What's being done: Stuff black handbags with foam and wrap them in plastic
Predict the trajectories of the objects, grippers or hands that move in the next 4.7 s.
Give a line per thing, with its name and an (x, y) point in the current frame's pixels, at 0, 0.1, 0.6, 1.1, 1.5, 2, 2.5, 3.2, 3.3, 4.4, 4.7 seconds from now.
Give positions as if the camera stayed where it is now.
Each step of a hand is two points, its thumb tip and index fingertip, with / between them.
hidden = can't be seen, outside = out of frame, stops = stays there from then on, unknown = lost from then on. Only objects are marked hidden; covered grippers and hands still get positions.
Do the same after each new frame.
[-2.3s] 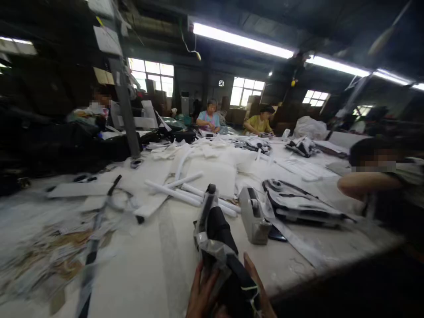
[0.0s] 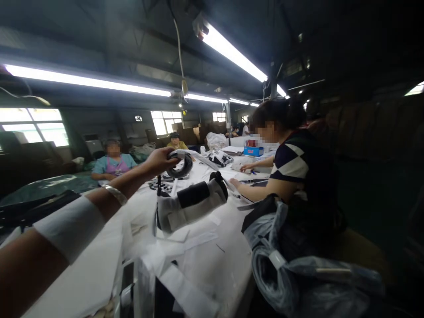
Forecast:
black handbag with plastic-wrapped straps: hidden hidden (216, 230) (176, 264) outside stops
foam-wrapped black handbag: (191, 201) (175, 189) (90, 266) hidden hidden hidden hidden hidden hidden hidden hidden
left hand: (182, 161)/(179, 158) (161, 146)/(155, 143) unknown

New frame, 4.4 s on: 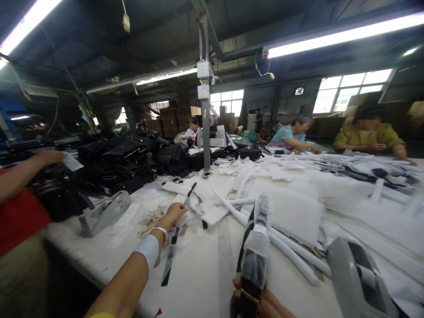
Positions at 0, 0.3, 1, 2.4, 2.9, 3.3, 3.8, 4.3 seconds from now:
foam-wrapped black handbag: hidden hidden (262, 308) (265, 298) (264, 273) (262, 272) (267, 287) (283, 311)
paper hang tag with string: hidden (189, 210) (219, 283) (243, 292) (235, 298) (253, 307) outside outside
left hand: (191, 205)/(189, 203) (180, 191)/(182, 190) (213, 232)/(217, 219) (212, 219)/(216, 217) (256, 298)/(247, 289) outside/(251, 310) (264, 311)/(246, 296) outside/(276, 311)

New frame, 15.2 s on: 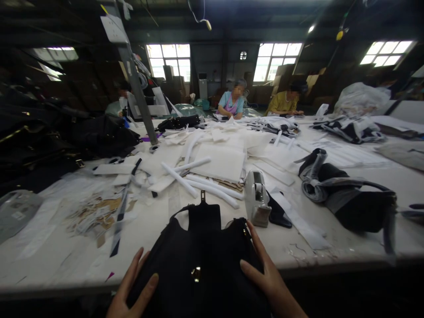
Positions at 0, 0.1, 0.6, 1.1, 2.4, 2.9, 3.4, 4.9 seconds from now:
black handbag with gold clasp: (199, 265) (200, 263) (205, 259) (205, 256) (206, 259) (206, 257) (207, 258) (220, 252)
right hand: (245, 258)/(251, 221) (245, 266)/(256, 217) (248, 257)/(256, 219) (247, 259)/(242, 250) (253, 253)/(251, 258) (256, 253)/(255, 259) (258, 252)/(256, 259) (263, 244)/(262, 249)

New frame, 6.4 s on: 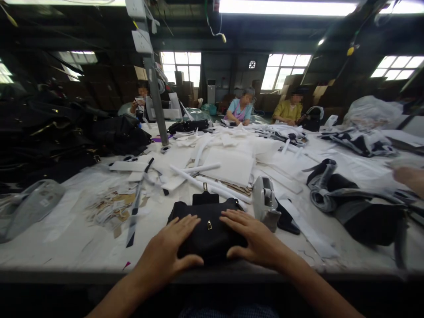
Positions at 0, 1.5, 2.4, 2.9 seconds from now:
black handbag with gold clasp: (207, 230) (205, 208) (206, 236) (206, 237)
left hand: (197, 254)/(198, 218) (188, 223)/(206, 210) (192, 274)/(211, 255) (199, 271)/(213, 255)
right hand: (229, 248)/(221, 216) (220, 220)/(208, 211) (229, 281)/(216, 244) (217, 246)/(208, 235)

